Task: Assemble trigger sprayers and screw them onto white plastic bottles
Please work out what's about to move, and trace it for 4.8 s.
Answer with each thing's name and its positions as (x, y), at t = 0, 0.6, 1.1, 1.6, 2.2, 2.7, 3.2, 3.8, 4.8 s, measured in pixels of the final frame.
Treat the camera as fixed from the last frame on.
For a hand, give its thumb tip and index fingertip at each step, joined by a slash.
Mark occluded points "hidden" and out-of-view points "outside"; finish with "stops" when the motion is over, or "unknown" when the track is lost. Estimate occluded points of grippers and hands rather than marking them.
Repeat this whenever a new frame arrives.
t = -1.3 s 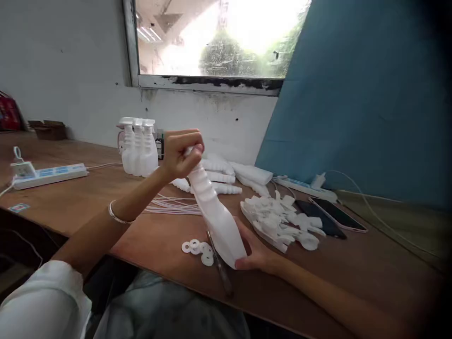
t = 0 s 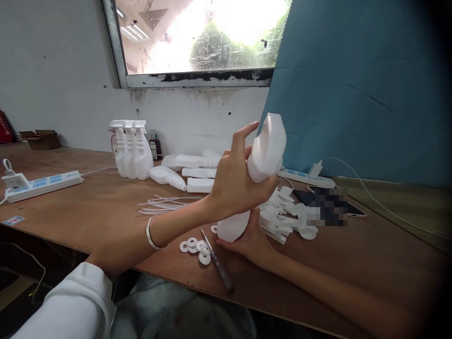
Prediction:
white spray bottle with trigger: (247, 188) (240, 188) (232, 190) (235, 182) (173, 161) (91, 161) (104, 159) stops
left hand: (272, 174)/(268, 126) (261, 176)/(261, 148) (246, 172)/(245, 152) (241, 226)/(234, 195) (164, 180)/(157, 172) (99, 182)/(87, 182) (111, 178)/(107, 185) (106, 202)/(100, 198) (185, 251)/(190, 238)
right hand: (219, 241)/(240, 208) (218, 239)/(237, 210) (217, 239)/(232, 207) (219, 237)/(233, 203) (221, 229)/(229, 202) (221, 226)/(228, 205) (222, 225)/(227, 207) (221, 230)/(218, 214) (247, 212)/(238, 200)

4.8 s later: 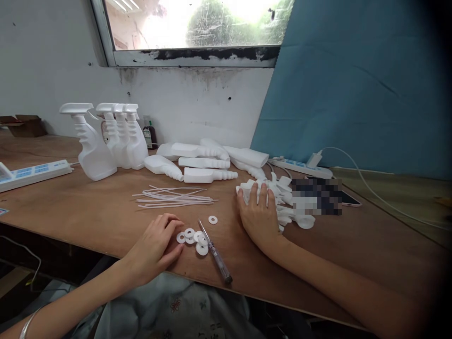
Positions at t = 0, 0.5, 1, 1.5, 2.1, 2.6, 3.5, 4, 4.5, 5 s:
white round washer: (181, 237) (170, 234) (199, 194) (216, 200) (216, 201) (216, 203) hidden hidden hidden hidden
white trigger sprayer head: (244, 191) (243, 192) (234, 197) (221, 204) (218, 205) stops
left hand: (182, 243)/(187, 230) (175, 235)/(170, 233) (205, 196)/(201, 193) (220, 199)/(219, 197) (220, 207)/(219, 193) (219, 215)/(214, 204) (221, 219)/(213, 210) (222, 217)/(217, 205) (221, 215)/(215, 207) (221, 214)/(212, 205)
right hand: (246, 203)/(237, 191) (247, 204)/(237, 199) (240, 207)/(233, 208) (232, 211)/(223, 212) (231, 207)/(227, 208) (228, 215)/(219, 208) (226, 215)/(218, 211) (224, 216)/(218, 209) (225, 215)/(220, 204) (225, 214)/(220, 202)

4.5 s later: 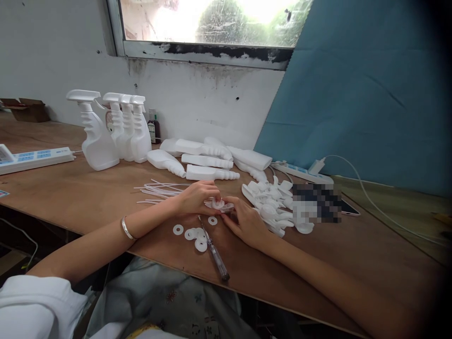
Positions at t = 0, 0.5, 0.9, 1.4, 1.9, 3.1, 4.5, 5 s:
thin white dip tube: hidden hidden hidden hidden (181, 200) (195, 160) (191, 157) (198, 153)
left hand: (222, 214)/(217, 205) (222, 212)/(213, 203) (220, 210)/(221, 201) (196, 207)/(191, 202) (178, 203)/(180, 202) (200, 163)/(196, 162) (220, 186)/(216, 190) (221, 190)/(216, 191)

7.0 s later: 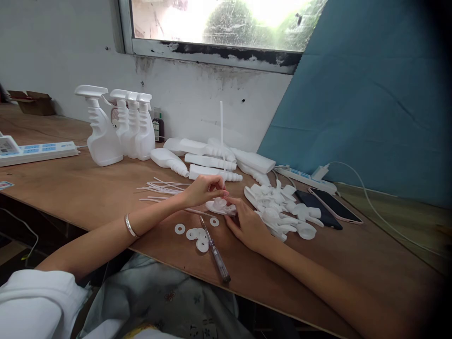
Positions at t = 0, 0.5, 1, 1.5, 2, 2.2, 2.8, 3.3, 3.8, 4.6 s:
thin white dip tube: (222, 148) (227, 146) (223, 146) (215, 146) (223, 147) (231, 147) (241, 167) (233, 150) stops
left hand: (230, 194)/(221, 194) (229, 196)/(222, 196) (229, 197)/(221, 197) (229, 195)/(222, 196) (229, 197)/(221, 196) (230, 196)/(222, 196) (228, 198)/(220, 199) (229, 198)/(222, 197) (217, 180)/(216, 184) (180, 178)/(186, 175)

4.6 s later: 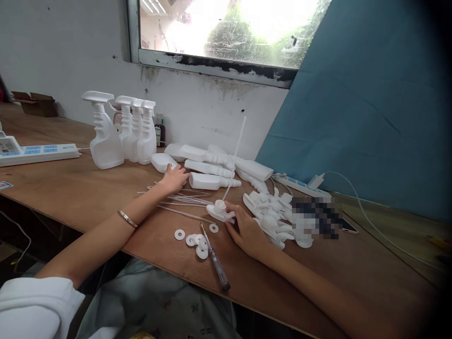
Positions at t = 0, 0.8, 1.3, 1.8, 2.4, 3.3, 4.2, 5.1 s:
thin white dip tube: (235, 160) (235, 160) (236, 159) (235, 160) (235, 160) (194, 175) (188, 175) hidden
white plastic bottle body: (167, 164) (167, 164) (172, 154) (184, 138) (192, 136) (149, 119) (125, 124) (215, 154)
left hand: (181, 183)/(187, 180) (183, 180)/(185, 179) (177, 159)/(183, 160) (178, 141)/(182, 139) (184, 149)/(184, 140) (180, 151)/(181, 138) (161, 142)/(154, 136) (229, 193)/(223, 198)

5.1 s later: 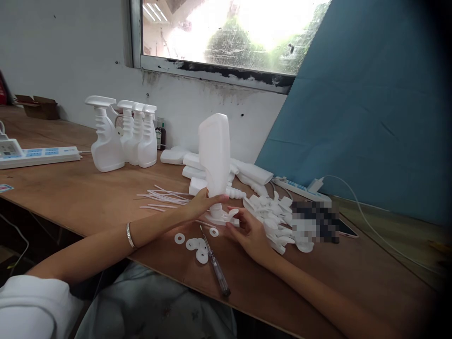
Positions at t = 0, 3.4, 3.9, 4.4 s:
white trigger sprayer head: (225, 217) (242, 225) (243, 219) (243, 218)
white plastic bottle body: (215, 158) (201, 177) stops
left hand: (229, 197)/(223, 201) (229, 216)/(234, 192) unknown
right hand: (230, 222)/(228, 212) (238, 213)/(240, 211) (238, 210)/(242, 208) (236, 214)/(240, 208)

